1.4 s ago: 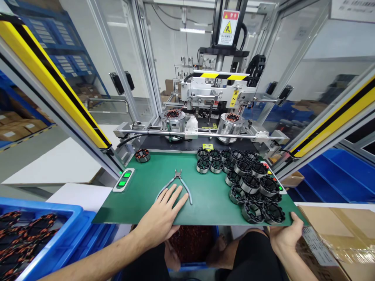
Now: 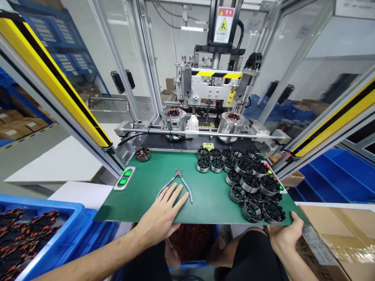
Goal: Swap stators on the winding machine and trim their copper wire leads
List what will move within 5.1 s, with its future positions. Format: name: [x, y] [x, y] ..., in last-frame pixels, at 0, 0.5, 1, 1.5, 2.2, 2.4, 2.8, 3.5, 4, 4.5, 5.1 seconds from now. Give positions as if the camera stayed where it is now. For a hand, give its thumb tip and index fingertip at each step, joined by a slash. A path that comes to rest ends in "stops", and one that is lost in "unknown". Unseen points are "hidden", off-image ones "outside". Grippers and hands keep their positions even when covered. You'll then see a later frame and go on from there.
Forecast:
left hand: [175, 220]/[188, 194] [174, 221]/[188, 194] [175, 221]/[188, 194] [175, 220]/[188, 194] [174, 220]/[188, 194] [175, 220]/[188, 194] [175, 220]/[188, 194] [175, 221]/[188, 194] [176, 220]/[188, 194] [189, 245]/[201, 237] [169, 191]/[170, 188]
right hand: [290, 212]/[284, 203] [290, 211]/[285, 203] [291, 212]/[284, 203] [290, 212]/[284, 203] [290, 212]/[282, 205] [291, 212]/[284, 205] [290, 212]/[283, 205] [290, 212]/[284, 203] [291, 212]/[283, 204] [291, 210]/[283, 204] outside/[239, 271]

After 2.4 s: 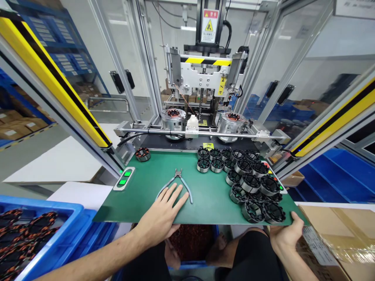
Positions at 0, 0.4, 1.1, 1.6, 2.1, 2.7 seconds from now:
blue-handled wire cutters: [178, 178] [178, 178] [178, 178] [178, 178] [178, 178] [183, 184]
left hand: [174, 221]/[188, 194] [175, 221]/[188, 194] [174, 221]/[188, 195] [176, 220]/[188, 194] [189, 246]/[202, 237] [169, 191]/[170, 189]
right hand: [291, 212]/[284, 205] [290, 212]/[283, 205] [291, 212]/[284, 203] [291, 212]/[283, 204] [292, 210]/[283, 204] outside/[239, 272]

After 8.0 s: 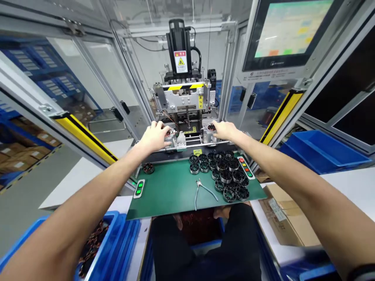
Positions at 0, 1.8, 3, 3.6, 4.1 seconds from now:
copper-wound stator: [166, 130] [161, 114] [153, 182] stops
copper-wound stator: [213, 127] [231, 220] [166, 178] stops
unwound black and steel stator: [195, 169] [195, 169] [194, 168] [182, 185] [186, 195]
unwound black and steel stator: [204, 167] [204, 167] [205, 166] [201, 177] [204, 186]
left hand: [172, 142]/[170, 130] [164, 120]/[157, 125] [195, 174]/[195, 169] [183, 194]/[179, 193] [188, 204]/[181, 205]
right hand: [213, 136]/[212, 126] [236, 227]/[233, 230] [206, 169]/[206, 168] [205, 180]/[198, 162] [212, 195]/[198, 175]

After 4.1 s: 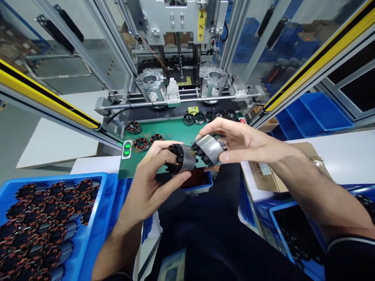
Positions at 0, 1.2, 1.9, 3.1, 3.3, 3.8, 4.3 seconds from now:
unwound black and steel stator: [182, 159] [180, 145] [173, 134] [151, 136] [144, 137] [145, 144] [119, 155]
unwound black and steel stator: [208, 150] [197, 136] [189, 128] [184, 69] [185, 76] [174, 89] [159, 90]
left hand: [187, 171]/[178, 173] [190, 161]/[184, 161] [179, 147]/[176, 150] [146, 143]/[162, 143] [140, 137]/[164, 141] [140, 133]/[163, 138] [121, 142]/[152, 148]
right hand: [222, 163]/[201, 136] [211, 146]/[195, 132] [195, 131]/[183, 122] [213, 71]/[216, 66] [221, 76]/[219, 65] [216, 90]/[214, 65] unknown

